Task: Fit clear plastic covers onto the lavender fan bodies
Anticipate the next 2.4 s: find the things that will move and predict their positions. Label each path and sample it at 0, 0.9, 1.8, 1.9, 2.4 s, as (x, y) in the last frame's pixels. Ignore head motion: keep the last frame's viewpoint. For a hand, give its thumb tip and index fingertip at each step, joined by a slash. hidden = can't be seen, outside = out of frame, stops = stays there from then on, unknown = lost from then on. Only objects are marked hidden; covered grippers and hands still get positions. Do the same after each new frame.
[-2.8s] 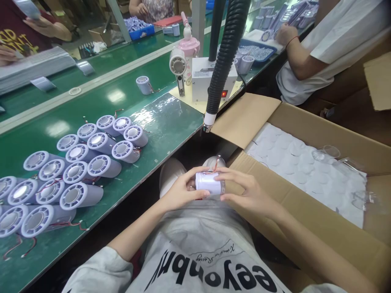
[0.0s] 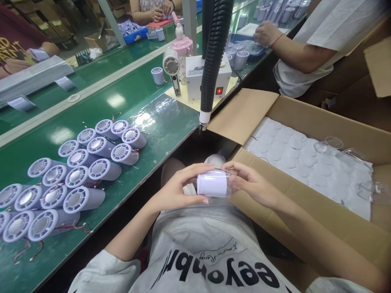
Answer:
right hand: (226, 176)/(222, 174) (221, 167)/(215, 193) (224, 205)/(215, 180) (222, 202)/(214, 181) (231, 196)/(223, 172)

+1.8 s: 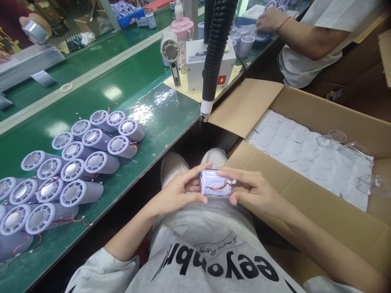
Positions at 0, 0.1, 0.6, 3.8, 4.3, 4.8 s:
lavender fan body: (216, 184) (217, 183) (221, 180) (98, 95) (116, 90) (116, 90)
clear plastic cover: (218, 184) (218, 183) (222, 180) (99, 96) (116, 91) (116, 91)
lavender fan body: (101, 120) (101, 120) (101, 120) hidden (93, 119) (164, 169)
left hand: (211, 202)/(215, 162) (212, 203)/(216, 163) (215, 205)/(212, 156) (104, 92)/(100, 89) (104, 107)/(102, 109) (165, 143)/(178, 151)
right hand: (226, 199)/(217, 173) (224, 196)/(216, 174) (233, 190)/(226, 165) unknown

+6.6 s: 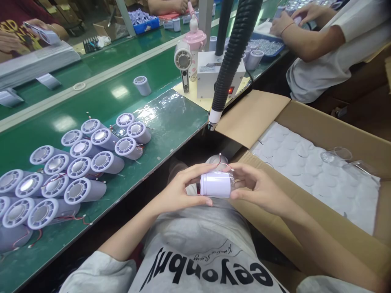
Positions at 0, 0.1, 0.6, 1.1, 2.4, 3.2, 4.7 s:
lavender fan body: (215, 185) (216, 185) (216, 187) (215, 189) (212, 190) (215, 195) (196, 197)
clear plastic cover: (221, 184) (221, 184) (221, 187) (220, 189) (214, 190) (218, 195) (233, 186)
left hand: (212, 208)/(219, 165) (212, 209)/(218, 165) (211, 211)/(218, 169) (210, 212)/(219, 172) (208, 212)/(211, 165) (206, 216)/(208, 168) (196, 200)/(195, 188)
right hand: (226, 193)/(222, 172) (226, 190)/(222, 171) (227, 175)/(224, 181) (222, 165)/(217, 193) (221, 203)/(217, 182) (225, 205)/(223, 192) (240, 190)/(232, 183)

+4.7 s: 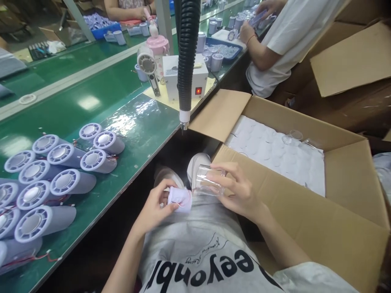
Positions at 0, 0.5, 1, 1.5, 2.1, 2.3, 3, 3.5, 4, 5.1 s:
lavender fan body: (180, 199) (179, 237) hidden hidden (196, 185) (196, 183) (189, 180) (189, 182) (193, 186) (193, 191)
clear plastic cover: (210, 181) (222, 185) outside hidden hidden hidden hidden hidden hidden hidden
clear plastic cover: (296, 137) (296, 137) (296, 137) (296, 137) (299, 140) (253, 171) (199, 173) (196, 181) (199, 185) (198, 190)
left hand: (180, 202)/(178, 190) (178, 214)/(191, 222) unknown
right hand: (218, 183)/(207, 178) (223, 187)/(224, 185) outside (310, 138)/(311, 137) (300, 128)/(290, 143) (264, 163)/(244, 163) (198, 169)/(207, 181) (203, 190)/(195, 177) (205, 194)/(197, 174) (201, 174)/(203, 184)

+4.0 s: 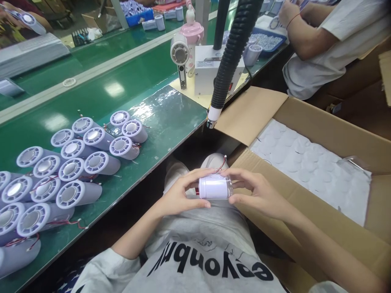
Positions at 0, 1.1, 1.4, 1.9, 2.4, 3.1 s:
lavender fan body: (213, 187) (212, 192) (210, 193) (209, 142) (214, 164) (217, 182)
clear plastic cover: (219, 187) (217, 192) (215, 192) (211, 143) (217, 165) (218, 182)
left hand: (210, 210)/(215, 170) (208, 214)/(214, 175) (207, 214)/(211, 174) (209, 145)/(207, 131) (210, 181)/(212, 150) (210, 201)/(214, 161)
right hand: (226, 198)/(220, 176) (225, 177)/(222, 186) (219, 172)/(215, 194) (215, 138)/(204, 144) (220, 150)/(208, 171) (225, 192)/(215, 170)

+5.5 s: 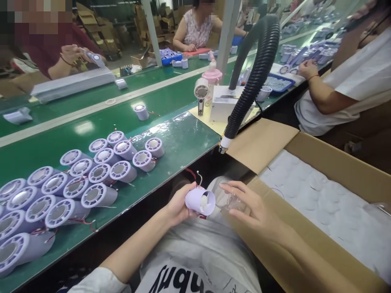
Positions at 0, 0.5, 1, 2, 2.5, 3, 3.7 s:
lavender fan body: (200, 201) (202, 202) (211, 199) (214, 208) (214, 210) (214, 209) (221, 164)
clear plastic cover: (230, 198) (221, 201) (218, 199) (219, 209) (219, 211) (219, 210) (223, 166)
left hand: (197, 181)/(204, 195) (212, 196)/(212, 196) (215, 215)/(214, 188) (211, 230)/(217, 191) (210, 233)/(217, 194) (209, 231)/(214, 189) (222, 161)/(223, 149)
right hand: (230, 208)/(219, 188) (216, 209)/(218, 210) (224, 204)/(222, 199) (226, 212)/(221, 197) (226, 200)/(224, 206) (223, 191)/(216, 214) (226, 161)/(215, 163)

